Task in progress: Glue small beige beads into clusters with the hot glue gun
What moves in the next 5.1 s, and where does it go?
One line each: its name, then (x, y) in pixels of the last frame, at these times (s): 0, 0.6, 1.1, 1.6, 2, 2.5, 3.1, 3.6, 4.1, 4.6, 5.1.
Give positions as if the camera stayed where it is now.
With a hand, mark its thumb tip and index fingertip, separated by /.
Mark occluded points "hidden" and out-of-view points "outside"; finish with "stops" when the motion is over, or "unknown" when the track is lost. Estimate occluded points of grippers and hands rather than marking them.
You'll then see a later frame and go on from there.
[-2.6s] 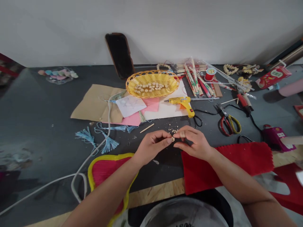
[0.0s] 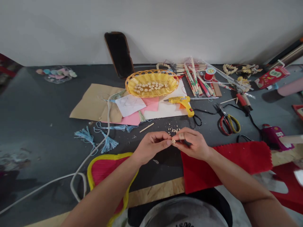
right hand: (175, 144)/(173, 141) (175, 143)/(173, 141) (175, 144)/(173, 140) (177, 141)/(176, 142) (177, 142)/(176, 142) (176, 141)/(176, 142) (174, 143)/(172, 141) (175, 142)/(174, 139) (178, 140)/(176, 142) (177, 140)/(177, 144) (178, 141)/(178, 145)

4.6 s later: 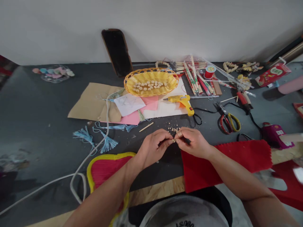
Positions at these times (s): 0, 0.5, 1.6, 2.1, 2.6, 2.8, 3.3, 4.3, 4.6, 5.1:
small beige bead cluster: (174, 141) (175, 141) (174, 143) (172, 138) (174, 141) (174, 140) (174, 137) (162, 82) hidden hidden
left hand: (172, 140)/(173, 142) (172, 141)/(173, 144) (174, 143)/(174, 147) (172, 138)/(170, 140) (174, 140)/(171, 145) (174, 139)/(171, 145) (172, 137)/(172, 141) (164, 135)/(170, 135) (165, 135)/(170, 135) (159, 128)/(159, 122)
right hand: (177, 140)/(177, 143) (178, 140)/(178, 144) (177, 138)/(181, 145) (177, 142)/(174, 135) (174, 144)/(170, 140) (174, 143)/(170, 139) (176, 139)/(173, 137) (163, 81)/(161, 81) (166, 77)/(161, 80) (183, 112)/(177, 113)

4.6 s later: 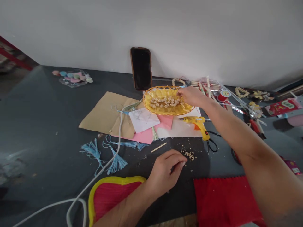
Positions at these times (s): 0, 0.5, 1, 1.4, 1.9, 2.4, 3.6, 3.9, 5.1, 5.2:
left hand: (183, 162)/(189, 163) (176, 152)/(176, 145) (178, 154)/(183, 147) (177, 163)/(181, 155) (184, 158)/(190, 151) (183, 159)/(190, 152) (179, 170)/(183, 163) (178, 167)/(179, 159) (175, 149)/(180, 147) (175, 149)/(180, 147)
right hand: (184, 96)/(178, 97) (209, 143)/(201, 141) (199, 158)/(190, 153) (197, 156)/(188, 148) (197, 154)/(188, 142) (199, 155)/(192, 147) (216, 153)/(212, 156) (218, 153)/(214, 156) (203, 158)/(189, 153) (202, 158)/(189, 153)

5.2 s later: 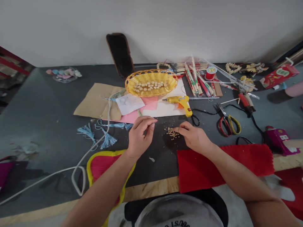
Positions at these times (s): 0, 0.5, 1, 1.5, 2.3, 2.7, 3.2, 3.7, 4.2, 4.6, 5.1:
left hand: (153, 124)/(157, 122) (161, 130)/(163, 129) (167, 133)/(168, 134) (172, 138)/(173, 142) (172, 138)/(173, 143) (172, 139)/(173, 141) (172, 139)/(174, 141) (173, 142)/(173, 147) (173, 142)/(173, 141) (171, 139)/(172, 141) (170, 140)/(170, 141)
right hand: (185, 134)/(173, 130) (184, 130)/(181, 129) (183, 130)/(179, 130) (175, 141)/(172, 141) (176, 141)/(174, 143) (177, 139)/(176, 142) (176, 139)/(175, 141) (176, 143)/(175, 144) (177, 140)/(175, 142) (176, 140)/(175, 142) (174, 140)/(173, 143)

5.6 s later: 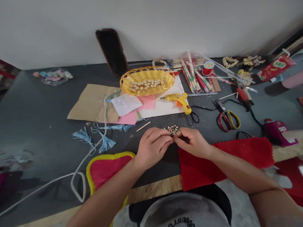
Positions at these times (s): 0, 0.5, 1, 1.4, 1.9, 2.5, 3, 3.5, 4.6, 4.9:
yellow hot glue gun: (180, 99) (180, 99) (180, 99) (180, 99) (180, 99) (180, 100) (186, 98) (203, 112) (187, 125) (187, 126)
left hand: (171, 139)/(172, 141) (168, 138)/(173, 140) (169, 137)/(171, 138) (171, 140)/(173, 141) (170, 137)/(171, 139) (158, 127)/(158, 128) (157, 129)/(157, 129) (154, 127)/(154, 127) (155, 125)/(156, 126) (155, 125)/(157, 126)
right hand: (175, 139)/(176, 143) (177, 139)/(177, 142) (177, 140)/(181, 146) (174, 140)/(176, 143) (176, 134)/(176, 138) (182, 107)/(184, 100) (189, 103)/(194, 96) (199, 124)/(192, 117) (185, 136)/(181, 136) (185, 136)/(181, 137)

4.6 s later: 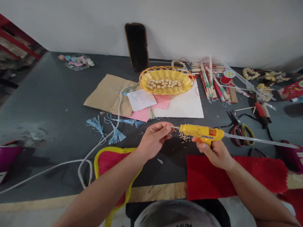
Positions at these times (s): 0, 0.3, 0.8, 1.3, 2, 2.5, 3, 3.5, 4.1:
yellow hot glue gun: (204, 133) (203, 133) (203, 133) (203, 134) (204, 133) (205, 132) (203, 133) (203, 133) (209, 115)
right hand: (200, 144)/(194, 143) (199, 143)/(194, 143) (200, 143)/(196, 145) (199, 143)/(196, 144) (199, 143)/(196, 145) (202, 142)/(195, 141) (201, 142)/(194, 142) (201, 143)/(194, 142) (209, 120)/(207, 119)

